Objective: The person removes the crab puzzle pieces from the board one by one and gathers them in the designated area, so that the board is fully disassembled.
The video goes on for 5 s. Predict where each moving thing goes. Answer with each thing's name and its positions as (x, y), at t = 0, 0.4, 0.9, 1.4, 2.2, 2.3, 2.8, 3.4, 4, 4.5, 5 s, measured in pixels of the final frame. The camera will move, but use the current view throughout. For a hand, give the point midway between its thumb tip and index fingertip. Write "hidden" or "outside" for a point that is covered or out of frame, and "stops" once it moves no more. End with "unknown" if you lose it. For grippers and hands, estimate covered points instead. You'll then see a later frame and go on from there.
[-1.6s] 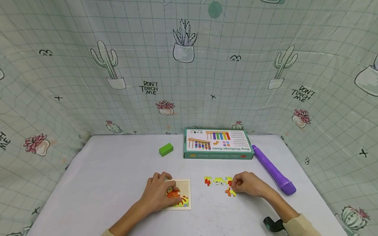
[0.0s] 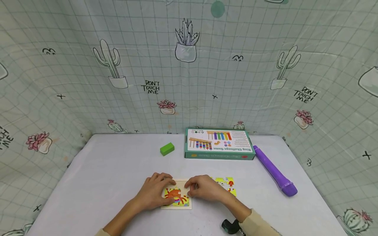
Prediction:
orange crab body puzzle piece: (177, 193) (177, 193) (176, 193) (176, 193) (176, 192) (177, 193) (192, 190) (220, 192) stops
right hand: (188, 189) (181, 191) (179, 191) (179, 189) (179, 188) (179, 188) (195, 183) (220, 185) stops

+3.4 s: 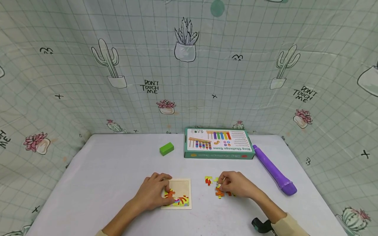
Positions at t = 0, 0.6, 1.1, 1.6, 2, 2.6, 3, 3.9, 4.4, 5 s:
orange and yellow crab arm puzzle piece: (169, 193) (169, 193) (169, 193) (169, 193) (169, 193) (169, 193) (169, 193) (169, 193) (172, 193) (199, 188)
left hand: (173, 196) (173, 196) (173, 196) (172, 195) (171, 195) (175, 189) stops
right hand: (220, 185) (222, 186) (221, 186) (221, 186) (215, 184) (183, 189) (174, 193) (173, 191) (178, 190) (203, 185)

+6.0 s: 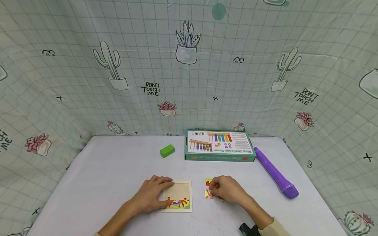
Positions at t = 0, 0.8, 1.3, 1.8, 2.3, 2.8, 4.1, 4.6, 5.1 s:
yellow crab legs puzzle piece: (185, 204) (185, 204) (185, 204) (183, 204) (183, 205) (184, 205) (186, 204) (218, 202) (237, 208)
left hand: (176, 191) (176, 191) (176, 195) (174, 198) stops
right hand: (211, 190) (209, 188) (192, 193) (186, 200) (186, 199) (186, 198) (186, 195) (216, 194) (235, 201)

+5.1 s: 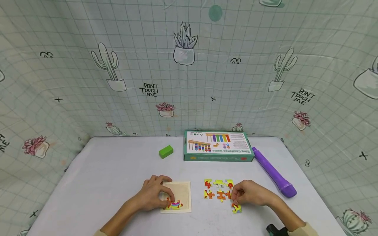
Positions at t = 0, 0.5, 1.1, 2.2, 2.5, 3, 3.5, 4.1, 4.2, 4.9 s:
rainbow striped puzzle piece: (175, 205) (175, 205) (175, 205) (175, 205) (175, 206) (175, 206) (176, 206) (203, 205) (210, 208) (223, 207)
right hand: (234, 200) (233, 201) (209, 195) (180, 202) (180, 204) (179, 201) (181, 201) (206, 199) (212, 202) (224, 201)

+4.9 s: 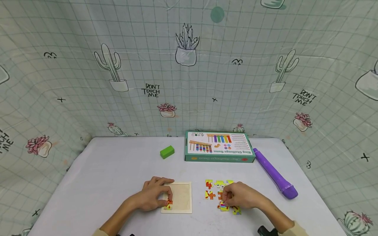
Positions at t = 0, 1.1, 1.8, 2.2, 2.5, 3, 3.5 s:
yellow crab legs puzzle piece: (169, 205) (169, 205) (169, 205) (169, 205) (169, 205) (168, 205) (191, 203)
right hand: (225, 201) (210, 199) (175, 199) (172, 201) (171, 202) (171, 201) (193, 196)

